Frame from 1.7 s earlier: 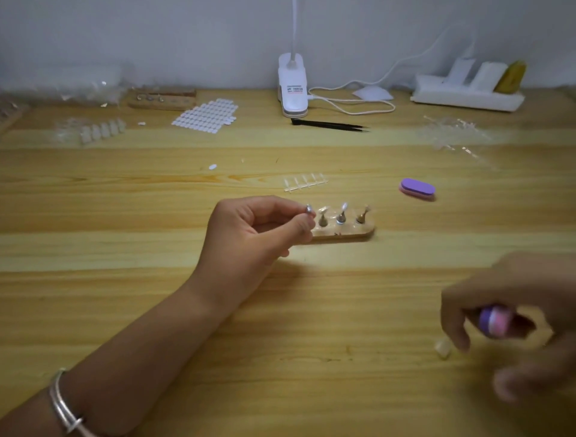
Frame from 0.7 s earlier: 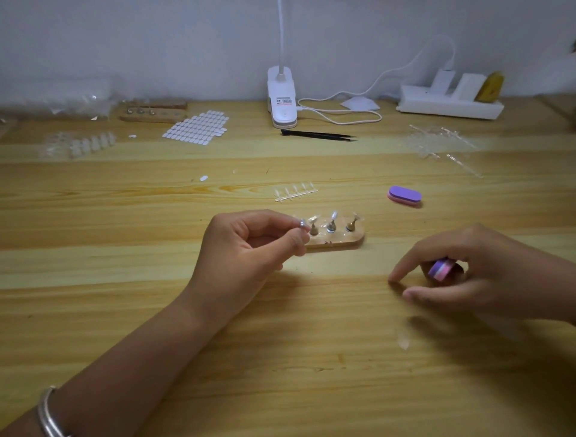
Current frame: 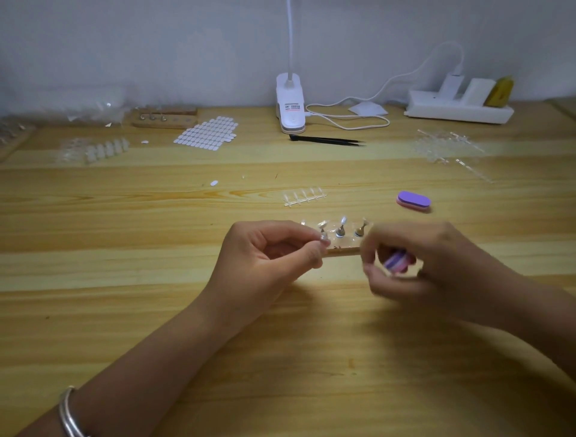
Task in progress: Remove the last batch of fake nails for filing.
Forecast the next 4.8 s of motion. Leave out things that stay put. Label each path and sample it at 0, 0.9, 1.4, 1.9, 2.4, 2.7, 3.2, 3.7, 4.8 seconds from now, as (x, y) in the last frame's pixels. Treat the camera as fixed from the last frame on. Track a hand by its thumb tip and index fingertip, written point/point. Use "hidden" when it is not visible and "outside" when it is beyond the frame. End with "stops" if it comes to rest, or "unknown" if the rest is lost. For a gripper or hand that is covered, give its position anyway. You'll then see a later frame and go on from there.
pink and purple nail buffer: (397, 261) (380, 269) (388, 253) (401, 255) (351, 227) (351, 223) (336, 243) (335, 242) (367, 225)
small metal nail stand: (324, 241) (327, 244) (332, 247) (340, 247) (331, 250) (329, 247) (331, 258) (336, 259) (335, 229)
clear fake nail tip: hidden (331, 241) (336, 234) (342, 235) (330, 239) (328, 237) hidden hidden (344, 224)
left hand: (323, 246)/(326, 244) (325, 244)/(339, 251) (347, 267)/(346, 240) (352, 272)/(343, 230) (343, 268)/(334, 234) (340, 265)/(331, 233) (342, 270)/(338, 239) (345, 270)/(339, 235) (331, 228)/(353, 219)
right hand: (368, 272)/(370, 270) (345, 241)/(343, 231) (345, 237)/(345, 229) (351, 240)/(356, 224) (352, 235)/(344, 207) (357, 229)/(353, 201) (355, 244)/(336, 219) (351, 242)/(338, 214) (369, 225)/(377, 201)

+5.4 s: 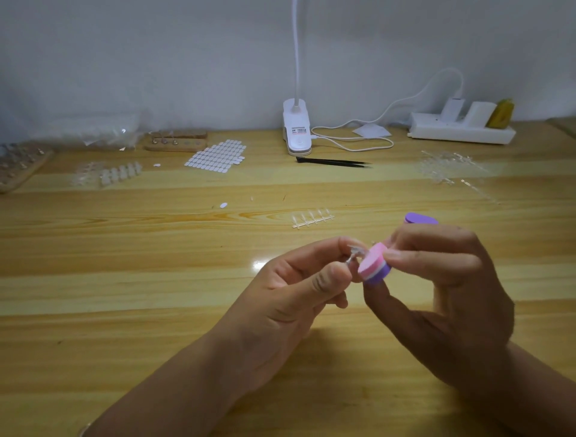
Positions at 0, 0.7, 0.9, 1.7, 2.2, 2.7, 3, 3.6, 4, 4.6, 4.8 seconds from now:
pink and purple nail buffer: (374, 263) (370, 267) (370, 244) (357, 248) (406, 255) (397, 275) (400, 280) (409, 251) (350, 269) (362, 257) (363, 256)
small metal nail stand: (351, 258) (350, 256) (346, 254) (339, 258) (337, 263) (346, 273) (349, 273) (349, 280) (347, 289) (346, 278) (341, 264)
clear fake nail tip: (358, 250) (356, 247) (352, 247) (343, 252) (338, 254) (349, 267) (352, 267) (351, 263) (348, 262) (345, 261) (344, 251)
left hand: (351, 265)/(369, 248) (353, 267)/(365, 247) (350, 265)/(357, 243) (338, 262)/(345, 236) (335, 269)/(344, 255) (341, 277)/(331, 257) (352, 275)/(343, 245) (360, 293)/(351, 254) (356, 290)/(357, 249) (357, 293)/(349, 262) (354, 288)/(351, 263)
right hand: (363, 267)/(386, 244) (361, 271)/(386, 251) (368, 253)/(386, 235) (365, 251)/(364, 229) (403, 269)/(382, 245) (356, 268)/(344, 256) (360, 267)/(348, 253) (377, 256)/(364, 235) (350, 277)/(336, 249) (367, 266)/(363, 238) (372, 264)/(369, 234)

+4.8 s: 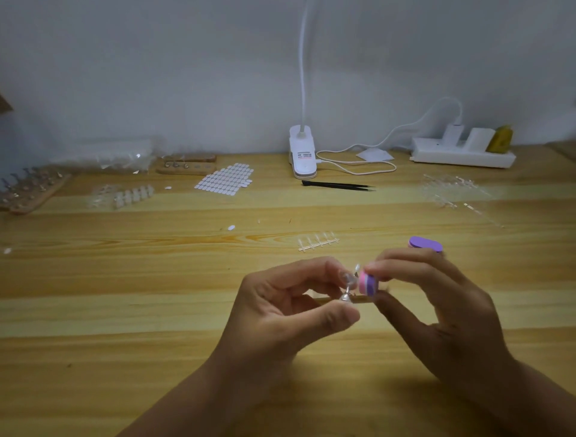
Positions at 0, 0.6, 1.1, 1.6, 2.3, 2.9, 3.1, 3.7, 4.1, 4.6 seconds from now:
pink and purple nail buffer: (368, 283) (376, 278) (366, 293) (364, 282) (365, 273) (360, 277) (360, 277) (357, 272) (355, 273) (374, 265)
small metal nail stand: (347, 292) (348, 285) (351, 287) (346, 280) (302, 282) (299, 281) (296, 279) (301, 283) stops
small metal stand with fake nail: hidden hidden hidden hidden (317, 280) (317, 280) (317, 280) (317, 280) (322, 280) (329, 279)
clear fake nail tip: (349, 279) (353, 279) (355, 281) (350, 275) (304, 274) (301, 275) (300, 274) (301, 274) hidden hidden
left hand: (360, 317)/(356, 290) (358, 297)/(362, 279) (354, 293)/(363, 281) (345, 289)/(359, 278) (286, 279)/(310, 275) (300, 283)/(311, 274) (304, 284)/(310, 269) (323, 287)/(321, 266) (315, 275)/(317, 271) (341, 286)/(337, 265)
right hand: (377, 291)/(373, 262) (383, 285)/(387, 258) (378, 291)/(377, 268) (371, 282)/(370, 264) (372, 276)/(366, 255) (367, 281)/(358, 259) (367, 281)/(358, 259) (366, 279)/(355, 261) (363, 282)/(352, 262) (372, 276)/(370, 254)

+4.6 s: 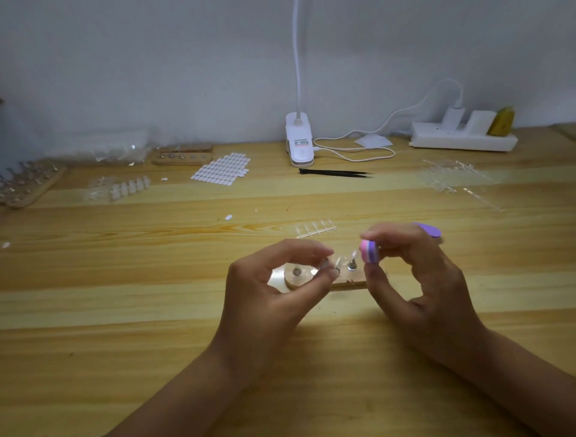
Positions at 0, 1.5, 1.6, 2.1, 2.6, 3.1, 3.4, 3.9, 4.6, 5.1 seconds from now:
pink and purple nail buffer: (370, 251) (357, 259) (362, 249) (354, 263) (373, 245) (358, 274) (359, 274) (366, 255) (347, 280) (362, 262)
small metal stand with fake nail: (325, 266) (338, 281) (338, 280) (345, 284) (341, 263) (344, 266) (342, 272) (330, 265) (340, 279) (347, 289)
left hand: (336, 272)/(332, 251) (346, 297)/(349, 263) (344, 294)/(346, 261) (348, 288)/(357, 258) (338, 274)/(355, 252) (343, 273)/(360, 256) (346, 272)/(361, 254) (327, 275)/(350, 256) (334, 285)/(357, 280) (342, 288)/(357, 300)
right hand: (369, 262)/(366, 240) (372, 262)/(357, 239) (376, 256)/(368, 230) (372, 266)/(356, 241) (382, 253)/(374, 227) (369, 275)/(366, 252) (369, 275)/(367, 251) (374, 265)/(365, 242) (363, 277)/(353, 257) (375, 261)/(367, 244)

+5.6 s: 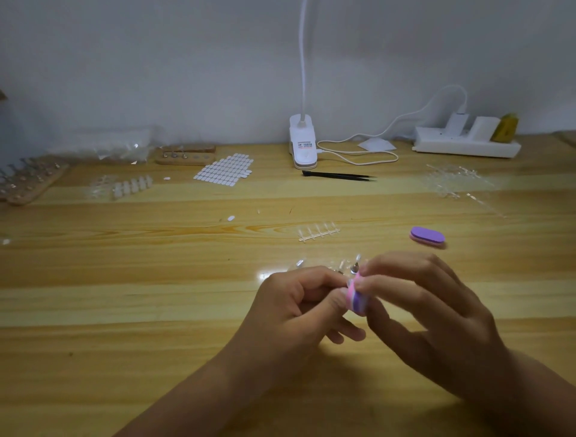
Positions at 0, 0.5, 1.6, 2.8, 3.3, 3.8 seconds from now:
pink and purple nail buffer: (357, 296) (366, 274) (355, 305) (360, 279) (346, 299) (386, 242)
small metal stand with fake nail: (350, 287) (348, 281) hidden (340, 286) (331, 270) (322, 254)
left hand: (349, 289)/(364, 295) (344, 286)/(360, 297) (351, 289)/(353, 325) (342, 281)/(336, 315) (341, 284)/(341, 316) (324, 256)/(329, 260)
right hand: (366, 289)/(365, 274) (377, 272)/(366, 258) (373, 291)/(358, 268) (379, 273)/(364, 251) (370, 285)/(348, 265) (394, 249)/(391, 225)

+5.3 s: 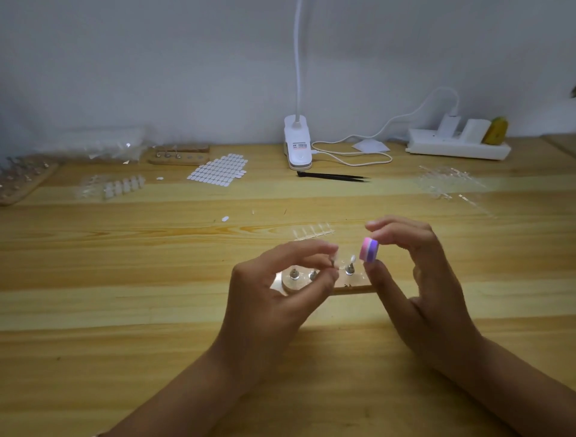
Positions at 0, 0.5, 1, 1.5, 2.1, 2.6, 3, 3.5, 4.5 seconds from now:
pink and purple nail buffer: (369, 250) (351, 265) (359, 261) (344, 279) (372, 274) (373, 252) (377, 256) (358, 270) (364, 260)
small metal stand with fake nail: (333, 264) (341, 280) (339, 278) (343, 279) (348, 281) (342, 274) (341, 269) (340, 271) (338, 276)
left hand: (334, 272)/(335, 243) (358, 290)/(353, 247) (352, 294)/(348, 258) (353, 298)/(354, 259) (367, 298)/(361, 261) (353, 289)/(355, 256) (340, 282)/(351, 267) (350, 291)/(352, 280) (332, 288)/(350, 295)
right hand: (370, 260)/(372, 236) (356, 275)/(359, 252) (376, 265)/(361, 242) (365, 278)/(351, 254) (380, 276)/(375, 252) (386, 262)/(381, 240) (386, 264)/(384, 237) (371, 270)/(365, 252) (377, 263)/(365, 240)

